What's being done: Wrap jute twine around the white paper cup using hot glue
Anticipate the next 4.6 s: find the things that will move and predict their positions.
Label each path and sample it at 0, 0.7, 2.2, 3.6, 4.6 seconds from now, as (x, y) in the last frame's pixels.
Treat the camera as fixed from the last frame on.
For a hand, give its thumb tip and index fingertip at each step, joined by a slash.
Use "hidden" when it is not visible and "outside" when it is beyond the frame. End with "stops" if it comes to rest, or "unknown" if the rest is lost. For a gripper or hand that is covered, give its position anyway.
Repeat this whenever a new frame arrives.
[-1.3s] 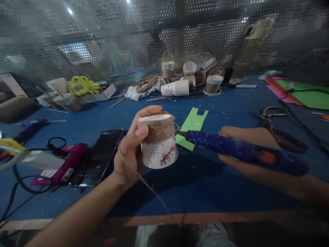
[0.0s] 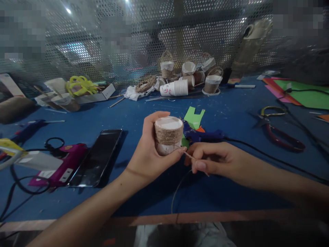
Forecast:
white paper cup partly wrapped in twine: (169, 135) (171, 139) (177, 148) (179, 150) (179, 150)
strand of jute twine: (185, 176) (192, 180) (190, 181) (192, 184) (191, 185)
left hand: (185, 152)/(168, 117) (189, 155)/(174, 126) (192, 169)/(183, 130) (191, 175)/(184, 130) (191, 174)/(182, 129)
right hand: (191, 167)/(193, 172) (195, 153)/(195, 161) (194, 150)/(201, 161) (193, 155)/(204, 165) (194, 155)/(197, 165)

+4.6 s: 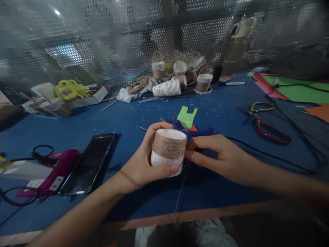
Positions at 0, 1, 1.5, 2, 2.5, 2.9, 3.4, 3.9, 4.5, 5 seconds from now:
white paper cup partly wrapped in twine: (169, 151) (160, 136) (161, 141) (162, 139) (163, 139) (163, 139) (164, 139) (163, 140) (164, 139) (163, 142)
blue hot glue gun: (193, 132) (189, 137) (185, 134) (180, 135) stops
strand of jute twine: (182, 185) (170, 181) (168, 184) (168, 183) (169, 183) (169, 184) (168, 184) (165, 186) (170, 182) (165, 183)
long translucent glue stick: hidden hidden hidden hidden hidden (182, 89) (187, 98) (198, 118) (204, 159) (234, 192)
stack of white paper cups: (167, 89) (167, 89) (167, 89) (167, 89) (167, 89) (161, 98) (119, 98) stops
left hand: (181, 175)/(172, 130) (169, 143)/(161, 120) (171, 145)/(163, 124) (169, 145)/(162, 123) (169, 145)/(163, 124) (171, 146)/(163, 123) (170, 148)/(164, 124) (170, 147)/(166, 123) (169, 150)/(169, 132) (167, 139)/(167, 133)
right hand: (184, 155)/(188, 165) (199, 140)/(187, 129) (203, 129)/(191, 124) (185, 96)/(184, 90) (185, 93)/(184, 89) (196, 80)/(196, 80) unknown

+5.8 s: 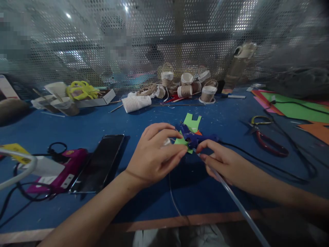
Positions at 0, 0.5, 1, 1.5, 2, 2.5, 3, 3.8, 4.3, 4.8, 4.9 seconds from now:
blue hot glue gun: (195, 139) (195, 139) (193, 138) (195, 130) (188, 135) (189, 135) (210, 114) (209, 114) (209, 123) (208, 133) (208, 135)
strand of jute twine: (172, 196) (172, 196) (172, 196) hidden hidden hidden (171, 192) (174, 185) (179, 180) stops
long translucent glue stick: (232, 197) (211, 202) (199, 198) (202, 177) (205, 180) (211, 186) (274, 138) (273, 117) (268, 126) (263, 130) (261, 130)
left hand: (182, 152)/(186, 151) (205, 181)/(205, 180) (198, 177)/(197, 180) (201, 191)/(203, 192) (205, 197)/(206, 198) (216, 207)/(217, 192) (181, 160)/(175, 135) (175, 149)/(167, 133) (173, 137)/(166, 125) (168, 126)/(166, 126) (171, 129)/(164, 126)
right hand: (198, 154)/(197, 155) (193, 158)/(193, 159) (206, 141)/(196, 134) (208, 136)/(198, 127) (202, 142)/(191, 132) (199, 142)/(191, 130) (200, 121)/(202, 126) (201, 121)/(200, 131) (197, 135)/(203, 143) (194, 145)/(209, 157) (194, 145)/(210, 159)

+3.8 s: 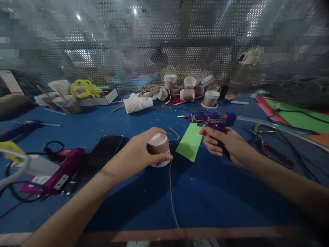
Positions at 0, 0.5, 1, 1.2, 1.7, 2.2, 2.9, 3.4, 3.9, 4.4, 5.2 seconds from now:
white paper cup partly wrapped in twine: (159, 150) (163, 143) (164, 142) (163, 145) (162, 146) (163, 145) (163, 145) (163, 145) (163, 144) (163, 145) (163, 147)
blue hot glue gun: (212, 121) (212, 130) (211, 141) (211, 143) (213, 145) (211, 146) (214, 145) (218, 149) (219, 149) (217, 147) (213, 146)
strand of jute twine: (171, 193) (176, 189) (175, 188) (176, 189) (175, 189) (175, 189) (175, 189) (174, 189) (173, 187) (172, 184) (171, 175)
long translucent glue stick: (280, 128) (274, 137) (265, 140) (262, 141) (260, 145) (259, 147) (261, 145) (265, 150) (267, 151) (264, 146) (263, 140)
left hand: (174, 155)/(167, 137) (172, 142)/(166, 129) (168, 130)/(166, 130) (171, 133)/(165, 129) (166, 129)/(164, 132) (166, 130)/(162, 131) (165, 129)/(161, 129) (166, 131)/(163, 128) (164, 129)/(162, 127) (161, 128)/(161, 127) (162, 128)/(161, 129)
right hand: (202, 127)/(201, 137) (198, 141)/(204, 149) (194, 151)/(210, 165) (194, 152)/(211, 167) (194, 154)/(215, 167) (195, 155)/(214, 167) (197, 153)/(217, 168) (201, 157)/(222, 170) (200, 156)/(203, 159) (201, 155)/(202, 158) (199, 156)/(199, 164)

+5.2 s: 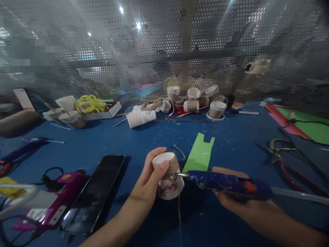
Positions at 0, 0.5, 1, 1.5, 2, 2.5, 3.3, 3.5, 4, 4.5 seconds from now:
white paper cup partly wrapped in twine: (169, 176) (169, 177) (169, 178) (166, 176) (164, 175) (164, 173) (179, 182) (180, 186) (186, 199) (189, 200)
blue hot glue gun: (229, 185) (231, 182) (225, 174) (210, 156) (207, 157) (211, 156) (215, 160) stops
strand of jute twine: (179, 216) (180, 217) (181, 222) (179, 231) (179, 237) (178, 236) outside outside (233, 243) (233, 246)
long translucent glue stick: (301, 196) (306, 196) (299, 185) (291, 165) (275, 155) (282, 160) (289, 168) stops
left hand: (167, 155)/(165, 152) (166, 155)/(165, 152) (165, 156)/(165, 152) (162, 153)/(162, 151) (158, 151)/(160, 151) (158, 150)/(161, 150) (182, 168)/(179, 162) (185, 171)/(183, 169) (189, 176)/(189, 177) (188, 175)/(189, 177)
right hand: (211, 189)/(211, 199) (214, 186)/(214, 193) (208, 182)/(226, 199) (205, 170)/(209, 178) (206, 167)/(225, 179) (219, 161)/(234, 173) (208, 209)/(208, 224) (210, 196)/(210, 209) (210, 187)/(216, 202) (209, 188)/(217, 205)

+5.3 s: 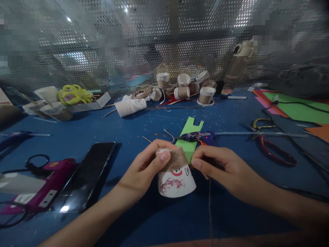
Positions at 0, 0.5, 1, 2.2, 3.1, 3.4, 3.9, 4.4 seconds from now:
strand of jute twine: (210, 204) (210, 204) (209, 202) (207, 206) (201, 216) stops
left hand: (171, 149)/(176, 153) (169, 151)/(177, 153) (170, 152)/(177, 154) (171, 153)/(176, 152) (188, 163)/(181, 158) (188, 165)/(180, 161) (188, 165)/(180, 159) (192, 171)/(182, 159)
right hand: (190, 160)/(198, 174) (189, 161)/(199, 175) (188, 163)/(203, 177) (186, 165)/(194, 180) (181, 178)/(174, 149) (182, 178)/(174, 149) stops

